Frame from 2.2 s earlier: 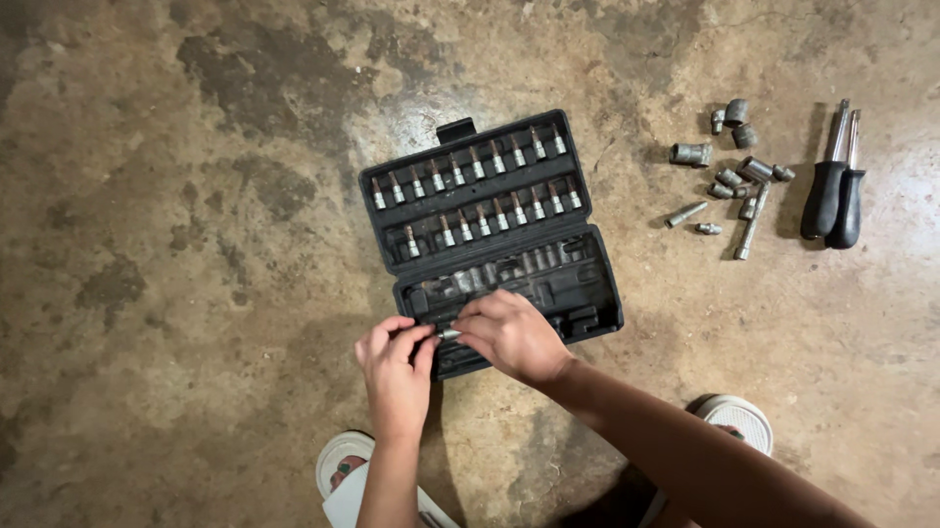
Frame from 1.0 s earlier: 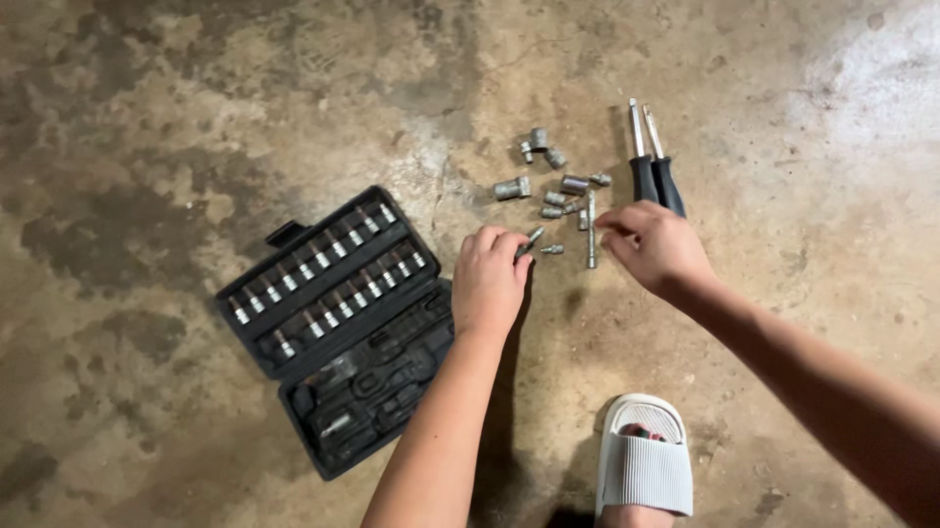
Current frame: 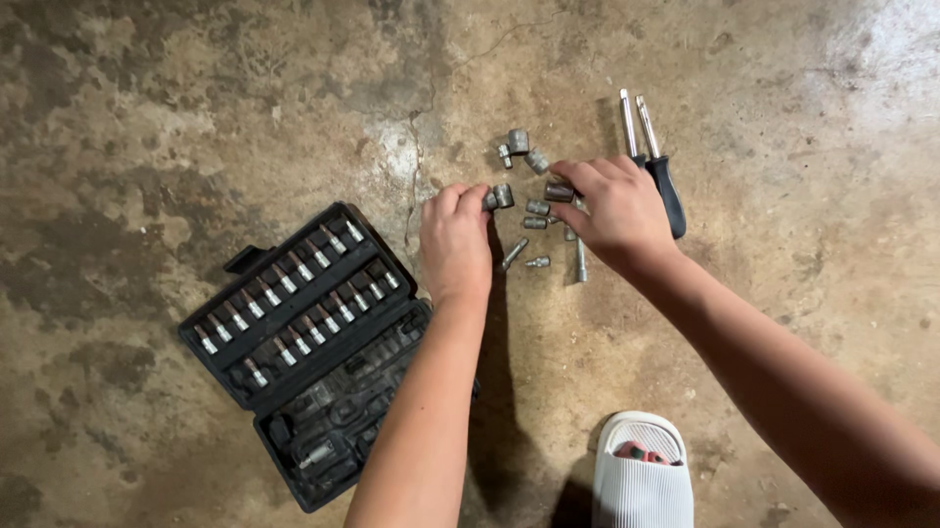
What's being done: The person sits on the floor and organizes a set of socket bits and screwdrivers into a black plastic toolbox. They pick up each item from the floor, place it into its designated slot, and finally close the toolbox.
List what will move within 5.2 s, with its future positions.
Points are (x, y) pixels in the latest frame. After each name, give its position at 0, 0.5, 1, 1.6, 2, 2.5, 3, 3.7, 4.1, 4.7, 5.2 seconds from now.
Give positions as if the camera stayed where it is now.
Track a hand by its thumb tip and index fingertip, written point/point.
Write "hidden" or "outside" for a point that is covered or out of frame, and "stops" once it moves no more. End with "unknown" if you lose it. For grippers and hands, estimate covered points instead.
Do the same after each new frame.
large gray socket: (488, 199) (447, 261) (428, 362) (305, 411) (299, 411) (291, 413) stops
shiny chrome socket: (560, 192) (486, 266) (418, 326) (311, 414) (304, 410) stops
medium silver socket: (504, 195) (504, 195) (504, 195) (504, 195) (504, 195) (504, 195) (505, 196) (475, 216) (420, 268) (323, 394) (320, 395)
medium gray socket: (538, 161) (538, 161) (538, 161) (538, 161) (538, 161) (538, 161) (538, 161) (542, 168) (491, 264) (339, 387) (327, 394)
left hand: (490, 218)/(481, 187) (438, 280)/(427, 237) (424, 382)/(417, 338) (301, 430)/(290, 398) (306, 430)/(290, 398) (369, 374)/(358, 345) (510, 221)/(497, 178) (472, 233)/(466, 192) (412, 292)/(406, 244) (324, 409)/(308, 387) (332, 402)/(307, 378)
right hand: (560, 212)/(560, 168) (502, 261)/(468, 243) (428, 342)/(409, 307) (320, 427)/(299, 401) (319, 430)/(282, 393) (434, 378)/(395, 353) (568, 214)/(557, 193) (543, 182)/(537, 152) (513, 267)/(470, 239) (350, 403)/(332, 377) (334, 406)/(313, 378)

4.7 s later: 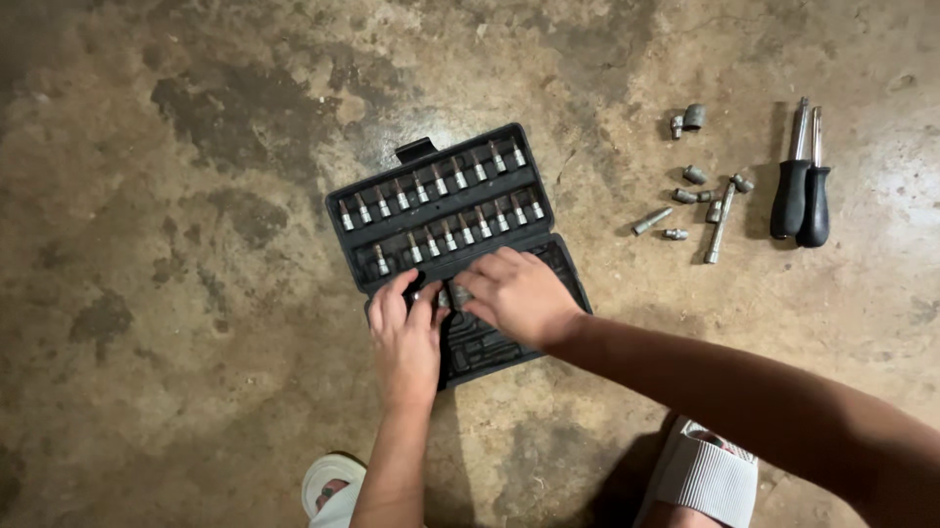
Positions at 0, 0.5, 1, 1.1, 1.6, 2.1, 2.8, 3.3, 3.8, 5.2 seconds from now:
wide dull gray socket: (693, 116) (693, 116) (700, 124) (702, 126) (709, 134) (734, 162) (616, 225) (482, 290) (484, 286) hidden
narrow gray socket: (695, 175) (695, 175) (695, 175) (695, 175) (690, 156) (684, 132) (536, 246) (468, 293) hidden hidden
short extension bar: (652, 220) (652, 220) (652, 220) (652, 220) (652, 220) (652, 220) (652, 220) (652, 220) (652, 220) (432, 316)
left hand: (439, 312)/(433, 286) (443, 310)/(429, 279) (620, 225)/(619, 194) (644, 212)/(644, 176) (687, 182)/(705, 162) (678, 151)/(665, 113) (538, 267)/(529, 224) (461, 310)/(458, 277) (470, 300)/(468, 268) (412, 331)/(411, 321)
right hand: (470, 310)/(460, 282) (452, 310)/(440, 279) (702, 140)/(690, 100) (706, 138)/(690, 94) (710, 138)/(713, 121) (764, 160)/(717, 142) (630, 248)/(595, 197) (488, 301)/(483, 274) (495, 305)/(485, 265) (448, 310)/(449, 301)

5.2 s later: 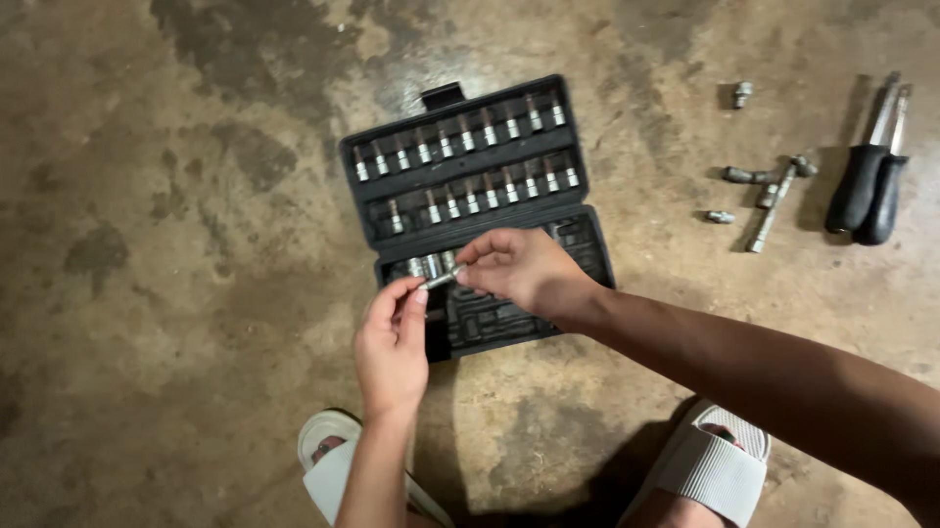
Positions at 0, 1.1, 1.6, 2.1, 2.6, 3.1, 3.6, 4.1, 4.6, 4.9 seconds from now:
short extension bar: (442, 279) (422, 301) (423, 300) (433, 333) (440, 331) (442, 330) (455, 326) (451, 332) (432, 313) (427, 303)
left hand: (420, 292)/(419, 282) (407, 315)/(398, 306) (402, 317)/(393, 302) (425, 345)/(413, 336) (430, 335)/(413, 334) (436, 329)/(417, 328) (447, 332)/(427, 342) (406, 343)/(401, 333) (405, 336)/(393, 322) (413, 326)/(409, 309)
right hand: (460, 274)/(462, 264) (460, 309)/(438, 294) (447, 308)/(443, 294) (463, 341)/(446, 327) (479, 341)/(451, 325) (482, 345)/(453, 323) (473, 337)/(470, 328) (474, 340)/(468, 325) (452, 320)/(452, 306) (451, 316)/(442, 305)

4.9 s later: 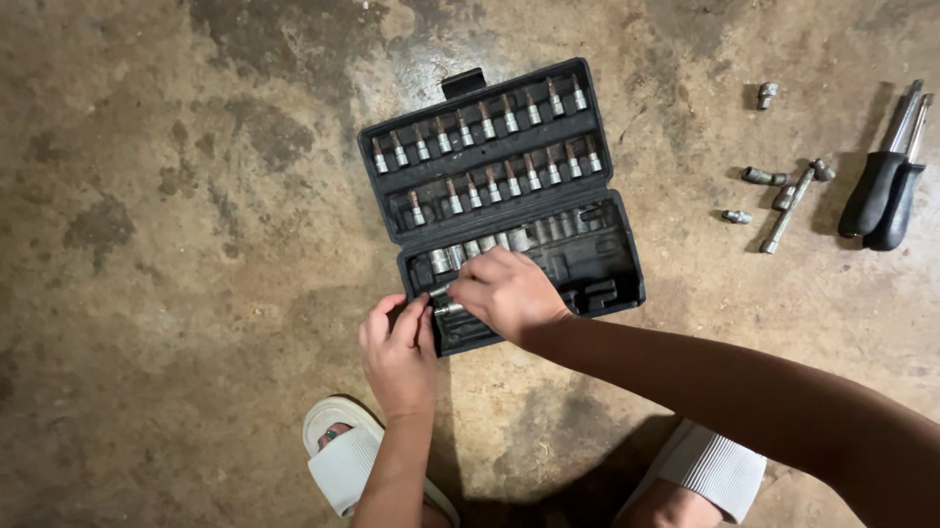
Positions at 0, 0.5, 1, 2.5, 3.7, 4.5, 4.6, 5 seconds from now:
short extension bar: (439, 292) (439, 293) (439, 293) (443, 290) hidden (449, 310) stops
left hand: (425, 314)/(421, 297) (438, 323)/(435, 298) (442, 324)/(430, 314) (437, 331)/(435, 301) (478, 330)/(472, 294) (730, 235)/(732, 211) (728, 233)/(733, 209) (743, 228)/(751, 199)
right hand: (464, 306)/(456, 294) (480, 314)/(460, 288) (477, 332)/(460, 304) (478, 307)/(460, 291) (515, 309)/(489, 271) (754, 232)/(802, 211) (751, 228)/(798, 210) (776, 233)/(780, 209)

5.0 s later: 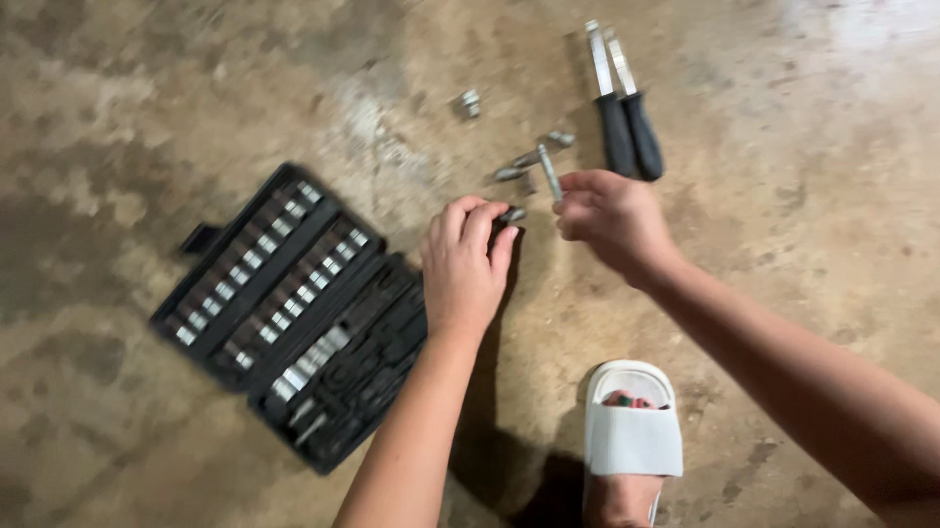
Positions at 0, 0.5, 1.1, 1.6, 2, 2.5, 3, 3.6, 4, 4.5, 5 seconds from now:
long extension bar: (552, 179) (341, 403) (341, 429) (353, 418) hidden hidden hidden (332, 433) stops
small gray socket: (508, 173) (508, 173) (508, 173) (508, 173) (508, 173) (508, 173) (508, 173) (508, 170) (507, 173) (369, 333) hidden
small stepped silver socket: (561, 138) (561, 138) (561, 138) (561, 138) (561, 138) (561, 138) (561, 138) (561, 138) (561, 133) (452, 244) (403, 294)
left hand: (514, 232)/(500, 208) (320, 429)/(318, 408) (326, 456)/(314, 450) (333, 442)/(321, 441) (376, 389)/(366, 384) (477, 145)/(490, 92) (488, 163)/(496, 129) (513, 190)/(497, 156) (506, 184)/(499, 160) (369, 348)/(363, 332) (367, 325)/(355, 307)
right hand: (561, 210)/(559, 182) (364, 378)/(351, 386) (387, 414)/(353, 411) (386, 426)/(366, 405) (407, 365)/(369, 347) (565, 117)/(547, 86) (544, 171)/(523, 145) (536, 193)/(545, 164) (559, 147)/(561, 119) (462, 252)/(454, 236) (406, 306)/(402, 288)

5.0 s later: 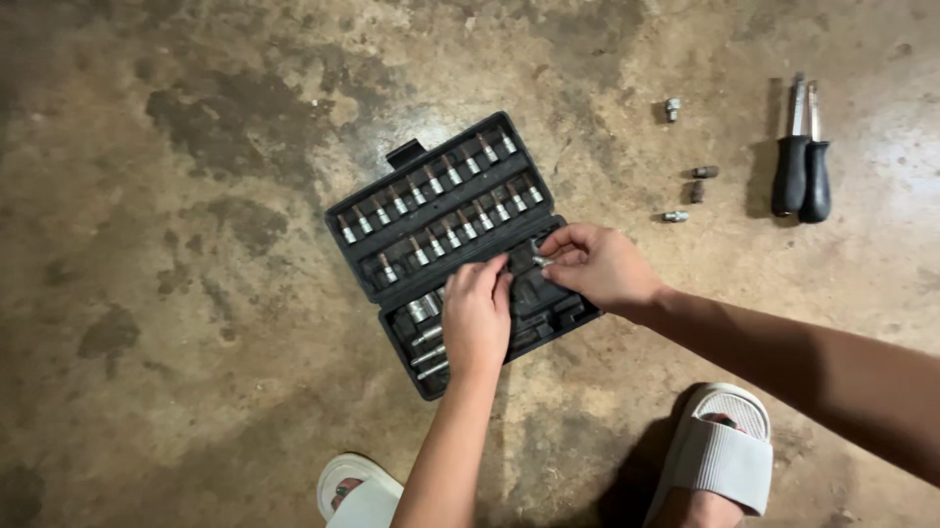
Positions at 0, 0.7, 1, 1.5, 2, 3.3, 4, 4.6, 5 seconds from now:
small stepped silver socket: (542, 261) (541, 254) (519, 255) (548, 253) (498, 267) hidden hidden hidden hidden
tiny stepped metal socket: (673, 109) (673, 109) (673, 109) (673, 109) (673, 109) (526, 205) (438, 234) hidden hidden
tiny silver socket: (674, 217) (674, 217) (674, 217) (674, 217) (674, 217) (506, 243) (393, 247) (377, 276) (375, 274)
left hand: (507, 276)/(500, 257) (513, 277)/(497, 257) (513, 282)/(494, 255) (504, 283)/(489, 265) (492, 291)/(481, 274) (506, 247)/(498, 234) (387, 259)/(381, 232) (388, 275)/(371, 273) (388, 284)/(374, 275)
right hand: (546, 270)/(544, 255) (549, 266)/(551, 253) (521, 266)/(527, 252) (556, 264)/(562, 248) (505, 281)/(511, 271) (544, 201)/(530, 193) (452, 233)/(437, 235) (404, 273)/(409, 263) (416, 289)/(408, 266)

